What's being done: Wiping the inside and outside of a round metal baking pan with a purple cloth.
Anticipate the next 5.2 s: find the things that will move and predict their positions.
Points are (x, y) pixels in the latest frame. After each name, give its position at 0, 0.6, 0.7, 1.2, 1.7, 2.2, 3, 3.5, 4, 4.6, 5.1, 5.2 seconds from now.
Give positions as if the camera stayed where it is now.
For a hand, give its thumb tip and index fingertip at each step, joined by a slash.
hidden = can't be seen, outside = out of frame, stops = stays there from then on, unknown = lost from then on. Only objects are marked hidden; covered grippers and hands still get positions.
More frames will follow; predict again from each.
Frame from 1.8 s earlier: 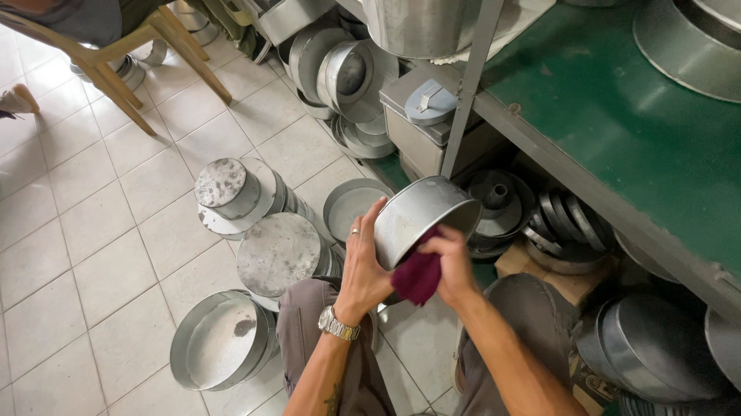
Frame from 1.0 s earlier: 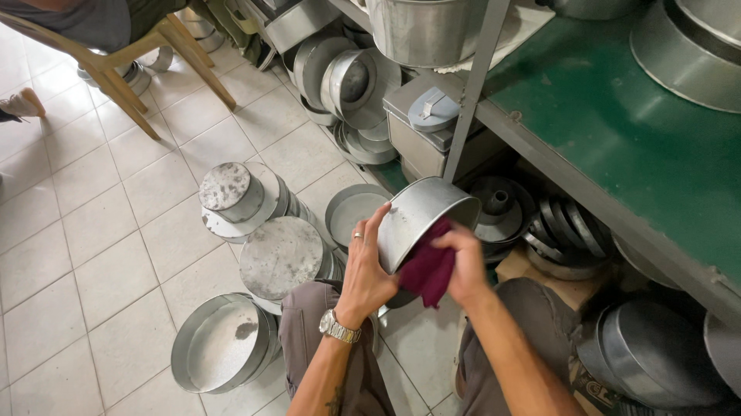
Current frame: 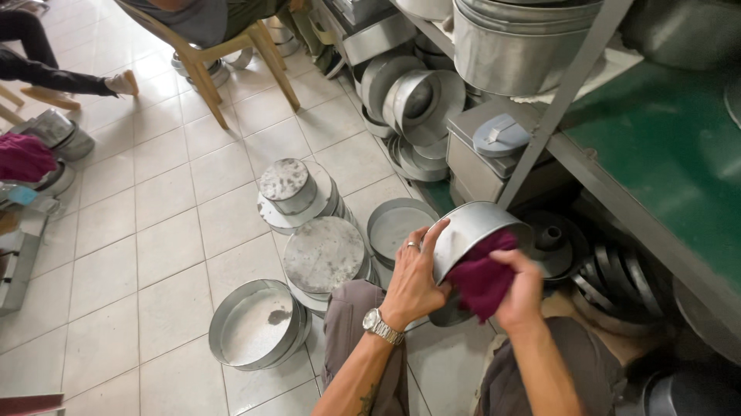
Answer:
round metal baking pan: (480, 248) (473, 250) (476, 250) (481, 248) (476, 249) (477, 253) (476, 243) (473, 251) (475, 250) (473, 246) (451, 272) (455, 275)
purple cloth: (483, 277) (491, 283) (494, 279) (472, 289) (467, 292) (485, 283) (486, 276) (486, 283) (484, 286) (484, 287) (477, 273) (477, 263)
left hand: (453, 294)/(446, 225) (453, 288)/(444, 226) (452, 293)/(448, 227) (456, 286)/(448, 227) (438, 294)/(441, 224) (446, 292)/(454, 230) (451, 291)/(446, 227) (450, 302)/(445, 231) (453, 301)/(448, 229) (443, 302)/(442, 230) (438, 270)/(418, 222) (436, 264)/(416, 222)
right hand: (490, 263)/(498, 248) (515, 263)/(517, 258) (523, 263)/(524, 255) (487, 265)/(480, 255) (483, 267)/(482, 259) (514, 258)/(513, 254) (507, 264)/(504, 244) (504, 263)/(506, 247) (496, 273)/(496, 254) (490, 274)/(495, 255) (501, 274)/(508, 248) (487, 275)/(496, 239)

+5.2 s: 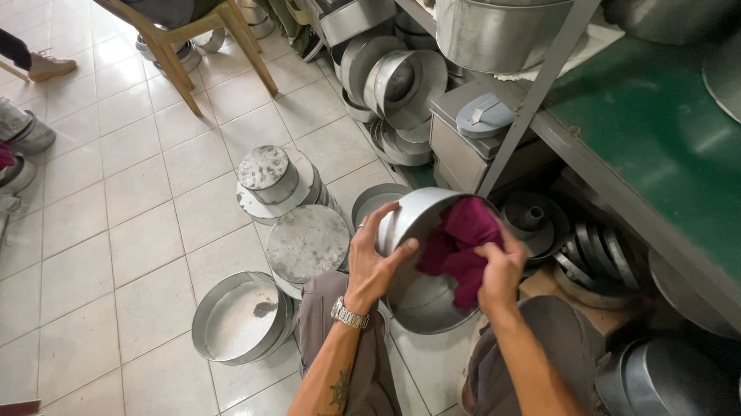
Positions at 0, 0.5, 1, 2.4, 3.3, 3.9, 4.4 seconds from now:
round metal baking pan: (440, 259) (451, 257) (450, 266) (439, 241) (433, 241) (417, 232) (422, 238)
purple cloth: (461, 246) (463, 257) (467, 265) (436, 266) (433, 320) (443, 283) (434, 294)
left hand: (420, 248)/(399, 207) (410, 237)/(395, 205) (420, 242)/(404, 208) (398, 230)/(384, 206) (433, 249)/(404, 215) (395, 233)/(370, 206) (407, 237)/(380, 208)
right hand: (471, 257)/(480, 221) (426, 262)/(410, 234) (432, 256)/(423, 233) (403, 294)/(393, 279) (429, 308)/(424, 315) (456, 281)/(433, 258) (428, 273)/(416, 260)

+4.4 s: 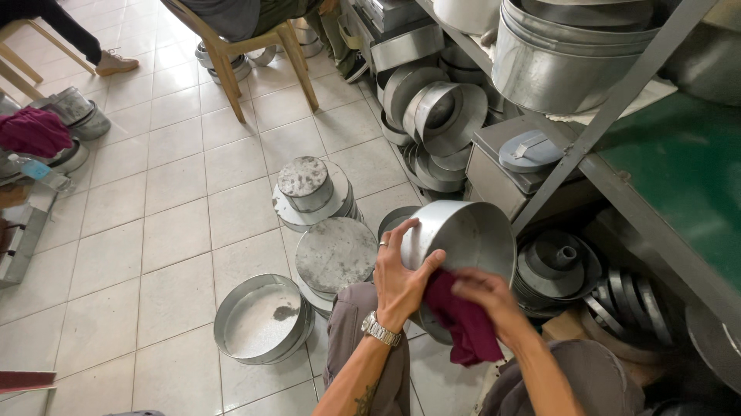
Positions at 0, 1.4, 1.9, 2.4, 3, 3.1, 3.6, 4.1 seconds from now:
round metal baking pan: (460, 260) (456, 254) (466, 310) (449, 290) (459, 290) (450, 290) (483, 275) (453, 296)
purple cloth: (462, 318) (451, 314) (499, 297) (489, 261) (502, 271) (486, 260) (518, 293) (483, 232)
left hand: (446, 257)/(419, 226) (427, 242)/(408, 223) (470, 291)/(446, 291) (445, 258)/(432, 277) (451, 273)/(442, 286) (442, 267)/(440, 278) (441, 269)/(439, 276) (446, 261)/(431, 285)
right hand: (458, 297)/(446, 282) (429, 338)/(426, 318) (487, 304)/(480, 291) (483, 304)/(464, 270) (514, 270)/(501, 263) (495, 279)/(487, 260) (562, 269)/(546, 264) (497, 276)/(484, 263)

